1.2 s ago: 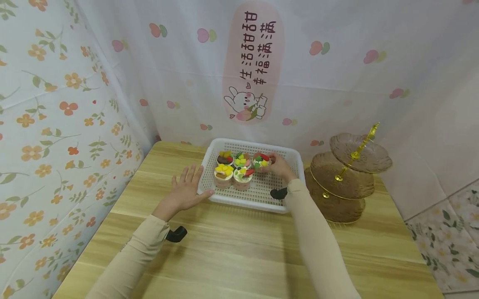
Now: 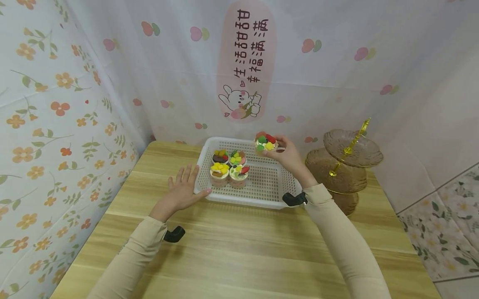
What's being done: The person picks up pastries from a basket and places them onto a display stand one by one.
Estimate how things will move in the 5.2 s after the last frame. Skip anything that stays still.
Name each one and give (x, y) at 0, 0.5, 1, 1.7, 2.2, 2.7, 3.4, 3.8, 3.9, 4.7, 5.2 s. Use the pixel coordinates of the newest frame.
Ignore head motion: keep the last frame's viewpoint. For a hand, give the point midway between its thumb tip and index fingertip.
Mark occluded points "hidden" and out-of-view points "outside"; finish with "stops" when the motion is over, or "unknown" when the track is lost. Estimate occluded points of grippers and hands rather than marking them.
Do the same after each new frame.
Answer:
cream tart with red, green and yellow fruit: (266, 144) (293, 138) (334, 139) (356, 145) (355, 148) (353, 148) stops
right hand: (270, 145) (297, 140) (340, 141) (364, 144) (362, 148) (361, 149) (361, 150) (361, 151) (362, 151) (356, 170) (286, 161)

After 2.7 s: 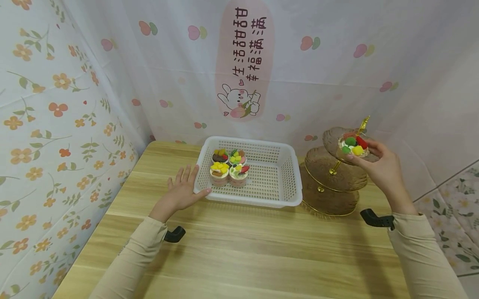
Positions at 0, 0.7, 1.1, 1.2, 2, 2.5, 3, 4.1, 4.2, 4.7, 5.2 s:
pastry with yellow, green and pink topping: (237, 157) (237, 157) (237, 157) (237, 157) (237, 157) (237, 157) (237, 157) (236, 158) (237, 158) (239, 156) (242, 145)
right hand: (361, 147) (361, 148) (362, 149) (362, 149) (356, 168) (286, 160) (256, 148) (242, 159) (242, 159) (243, 157) (247, 145)

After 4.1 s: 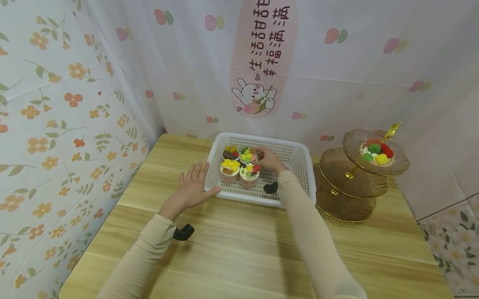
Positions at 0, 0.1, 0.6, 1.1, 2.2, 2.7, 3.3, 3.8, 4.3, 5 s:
pastry with yellow, green and pink topping: (249, 155) (249, 155) (252, 153) (256, 142) (294, 154) (323, 166) (342, 169) stops
right hand: (254, 156) (254, 157) (255, 155) (260, 143) (301, 156) (330, 169) (348, 174) (346, 175) (346, 178) (345, 179)

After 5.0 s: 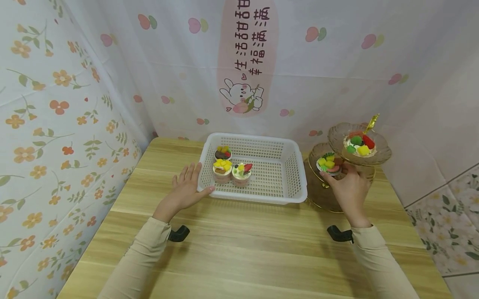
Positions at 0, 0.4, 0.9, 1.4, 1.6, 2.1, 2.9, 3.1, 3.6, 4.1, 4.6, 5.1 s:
chocolate pastry with fruit in a white cup: (223, 153) (223, 153) (223, 153) (223, 153) (223, 153) (223, 153) (223, 153) (223, 152) (222, 152) (222, 152) (224, 144) (228, 140)
right hand: (333, 172) (336, 173) (297, 170) (250, 142) (242, 142) (232, 151) (229, 155) (227, 156) (227, 155) (227, 155) (228, 145) (232, 141)

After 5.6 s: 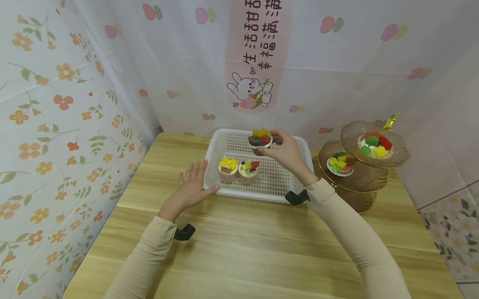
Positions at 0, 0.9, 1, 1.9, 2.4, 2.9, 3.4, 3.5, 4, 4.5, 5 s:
chocolate pastry with fruit in a white cup: (260, 140) (334, 176) (344, 179) (373, 174) (371, 173) stops
right hand: (265, 140) (343, 182) (353, 184) (385, 176) (380, 175) (376, 175) (377, 174) (379, 174) (323, 186) (267, 152) (254, 167)

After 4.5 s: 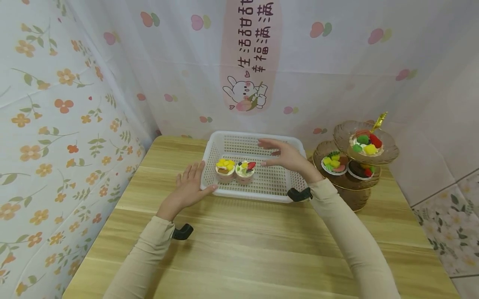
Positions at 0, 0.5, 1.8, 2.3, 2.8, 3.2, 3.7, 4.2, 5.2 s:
pink cupcake with cream and a strawberry slice: (245, 170) (245, 170) (265, 153) (307, 173) (329, 196) (327, 195) (327, 193) (327, 192) (331, 190)
right hand: (262, 152) (251, 168) (273, 154) (315, 176) (338, 202) (336, 202) (336, 199) (335, 197) (339, 194)

